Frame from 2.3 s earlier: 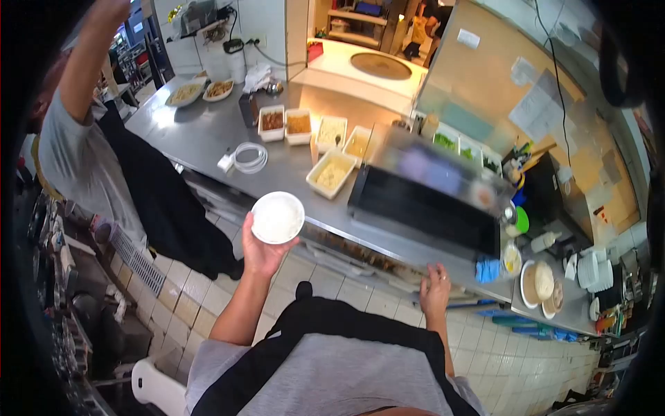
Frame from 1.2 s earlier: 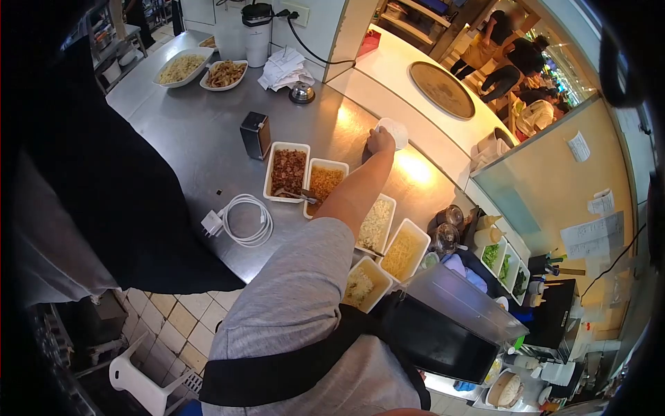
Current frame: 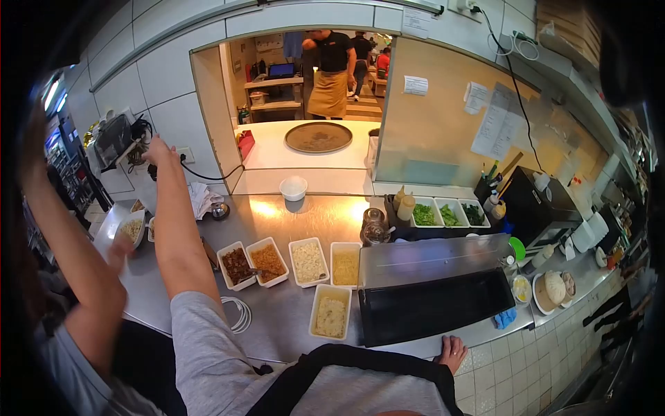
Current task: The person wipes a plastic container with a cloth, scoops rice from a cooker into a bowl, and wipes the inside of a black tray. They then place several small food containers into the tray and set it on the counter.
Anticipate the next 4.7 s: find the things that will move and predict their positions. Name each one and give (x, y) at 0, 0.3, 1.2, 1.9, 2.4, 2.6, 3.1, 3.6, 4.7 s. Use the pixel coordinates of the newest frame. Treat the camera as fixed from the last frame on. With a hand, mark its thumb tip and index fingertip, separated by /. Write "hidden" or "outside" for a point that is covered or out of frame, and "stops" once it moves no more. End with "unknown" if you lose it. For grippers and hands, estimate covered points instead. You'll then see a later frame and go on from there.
left hand: (157, 133)/(146, 151) (150, 131)/(135, 152) (137, 157)/(128, 167) (140, 145)/(119, 151) (169, 134)/(163, 129) (215, 169)/(209, 147) (333, 384)/(332, 368) (340, 375)/(333, 362) (338, 391)/(333, 379)
right hand: (441, 355)/(446, 338) (443, 355)/(446, 338) (438, 347)/(447, 335) (437, 344)/(447, 334) (441, 353)/(445, 336) (441, 354)/(445, 336) (442, 356)/(445, 337) (446, 374)/(450, 365) (445, 365)/(427, 361)

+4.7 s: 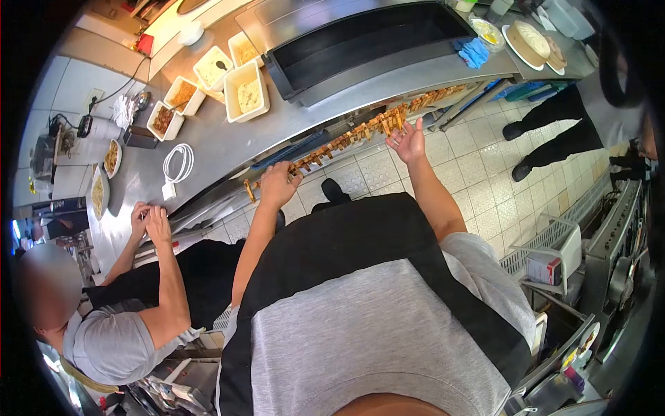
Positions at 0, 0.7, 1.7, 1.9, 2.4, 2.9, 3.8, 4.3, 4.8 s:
rack of wooden clothespins: (359, 132) (315, 155) (321, 151) (333, 146) (344, 146) (345, 152) (347, 146) (332, 133) (208, 136)
wooden clothespin: (398, 119) (403, 116) (409, 110) (423, 108) hidden hidden hidden hidden hidden
wooden clothespin: hidden hidden hidden hidden hidden hidden (294, 178) (306, 183) (143, 114)
left hand: (300, 177)/(290, 166) (296, 176)/(289, 165) (275, 174)/(272, 171) (293, 171)/(286, 166) (297, 174)/(291, 159) (297, 177)/(290, 159) (287, 154)/(298, 164) (297, 171)/(290, 154) (182, 170)/(179, 165)
right hand: (420, 117)/(401, 120) (414, 124)/(406, 125) (416, 112)/(409, 117) (425, 111)/(416, 114) (426, 137)/(422, 139) (419, 151)/(417, 152) (320, 185)/(318, 177) (311, 184)/(317, 187) (157, 103)/(155, 96)

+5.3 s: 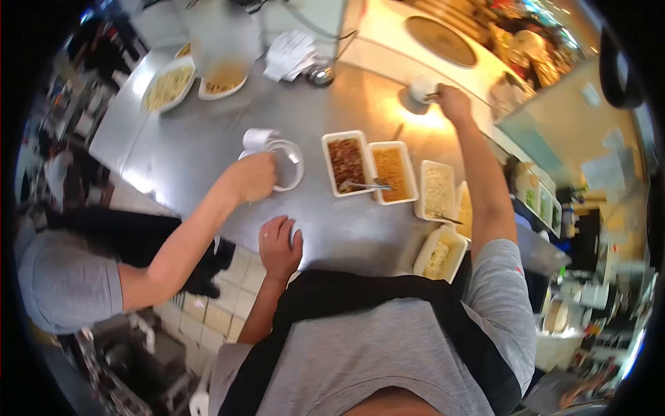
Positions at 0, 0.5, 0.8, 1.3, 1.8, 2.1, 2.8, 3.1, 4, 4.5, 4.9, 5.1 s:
wooden clothespin: (430, 96) (423, 93) (426, 90) (426, 90) (426, 90) (426, 90) (426, 90) (426, 90) (426, 90) (427, 89) (429, 75) (435, 69)
white paper order ticket: hidden hidden (307, 308) (307, 308) (307, 308) (307, 308) (307, 310) (291, 307) (189, 235) (239, 140) (273, 32) (292, 33)
left hand: (298, 232)/(293, 222) (295, 231)/(288, 221) (287, 234)/(281, 228) (311, 295)/(290, 285) (320, 346)/(318, 344) (305, 341)/(304, 339) (295, 330)/(295, 326) (280, 336)/(279, 332) (203, 259)/(182, 236) (241, 146)/(239, 121) (279, 41)/(272, 24) (293, 36)/(287, 22)
right hand: (431, 98)/(439, 95) (427, 86)/(435, 82) (408, 74)/(408, 63) (256, 270)/(236, 261) (251, 265)/(237, 265) (252, 262)/(242, 256) (247, 265)/(232, 250) (251, 253)/(234, 241) (272, 181)/(269, 160) (428, 88)/(433, 85) (434, 73)/(438, 73) (442, 73)/(446, 70)

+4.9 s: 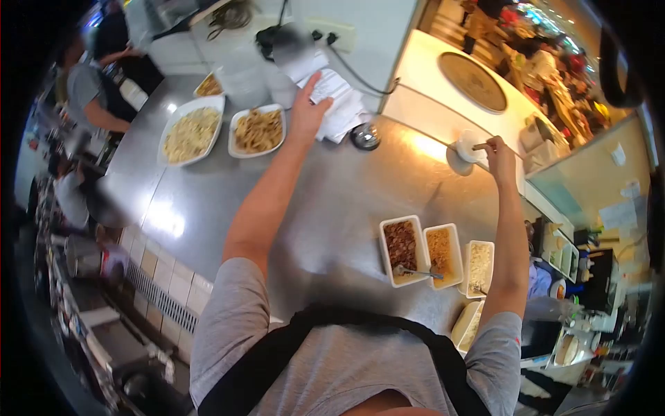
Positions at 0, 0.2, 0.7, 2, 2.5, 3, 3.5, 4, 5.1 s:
wooden clothespin: (480, 147) (497, 155) (527, 319) (454, 374) (436, 369) (432, 367) (431, 370) hidden hidden
wooden clothespin: hidden hidden hidden hidden hidden hidden hidden (437, 358) (500, 226)
white paper order ticket: (317, 83) (332, 81) (326, 94) (334, 104) stops
left hand: (330, 102)/(320, 77) (338, 88)/(331, 69) (329, 107)/(319, 88) (388, 351)/(392, 339) (379, 359)/(383, 347) (379, 363)/(383, 354) (378, 363)/(382, 354) (378, 364)/(382, 354) (355, 323)/(357, 318)
right hand: (486, 145)/(489, 144) (503, 162)/(506, 157) (529, 336)/(534, 331) (449, 381)/(449, 377) (433, 376)/(432, 372) (428, 377)/(428, 371) (427, 378)/(427, 372) (434, 366)/(431, 357) (508, 237)/(515, 235)

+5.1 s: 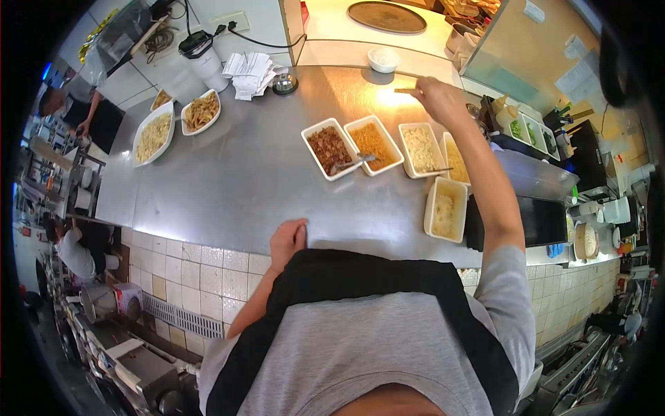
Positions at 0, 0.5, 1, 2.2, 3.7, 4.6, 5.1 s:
wooden clothespin: (406, 90) (381, 66) hidden (384, 66) stops
white container of minced garlic: (447, 210) (447, 210) (447, 210) (444, 209) (554, 221) (570, 228) (559, 222)
white container of shredded ginger: (455, 158) (455, 158) (455, 158) (455, 158) (458, 143) (544, 137) (549, 221)
left hand: (305, 227)/(305, 222) (309, 233)/(310, 223) (324, 224)/(323, 223) (435, 210)/(427, 198) (456, 160)/(454, 159) (544, 142)/(536, 141) (550, 231)/(547, 228)
right hand: (416, 94)/(424, 92) (386, 62)/(388, 60) (435, 132)/(431, 113) (517, 290)/(518, 275) (565, 229)/(568, 217) (578, 223)/(580, 215) (567, 234)/(570, 227)

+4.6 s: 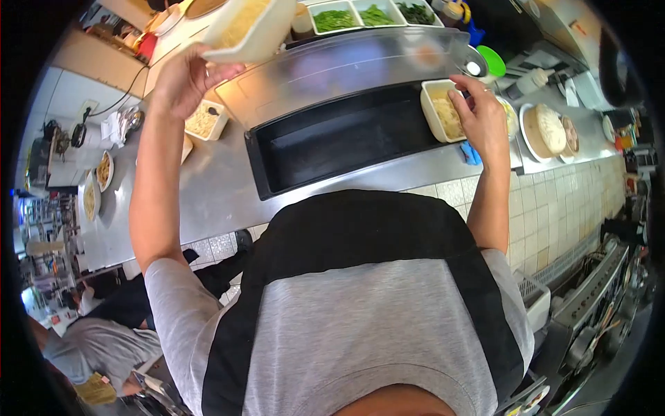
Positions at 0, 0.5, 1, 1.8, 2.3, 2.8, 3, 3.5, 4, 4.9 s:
white container of shredded ginger: (247, 26) (406, 113) (414, 111) (417, 116) stops
white container of chopped white pieces: (206, 121) (206, 121) (206, 121) (206, 121) (193, 132) (341, 125) (374, 118) (376, 125) stops
white container of orange food: (186, 148) (186, 148) (186, 148) (186, 148) (186, 148) (186, 148) (186, 148) (186, 148) (179, 134) (317, 137)
left hand: (209, 47)/(227, 45) (395, 130)/(401, 125) (413, 133)/(413, 120) (202, 140)/(189, 141) (187, 157)/(189, 149) (314, 147)/(319, 127) (350, 141)/(348, 120) (212, 146)/(207, 140) (176, 152)/(179, 147) (303, 156)/(310, 147)
right hand: (453, 95)/(456, 81) (476, 123)/(481, 112) (473, 123)/(474, 112) (475, 118)/(480, 107) (473, 111)/(479, 101) stops

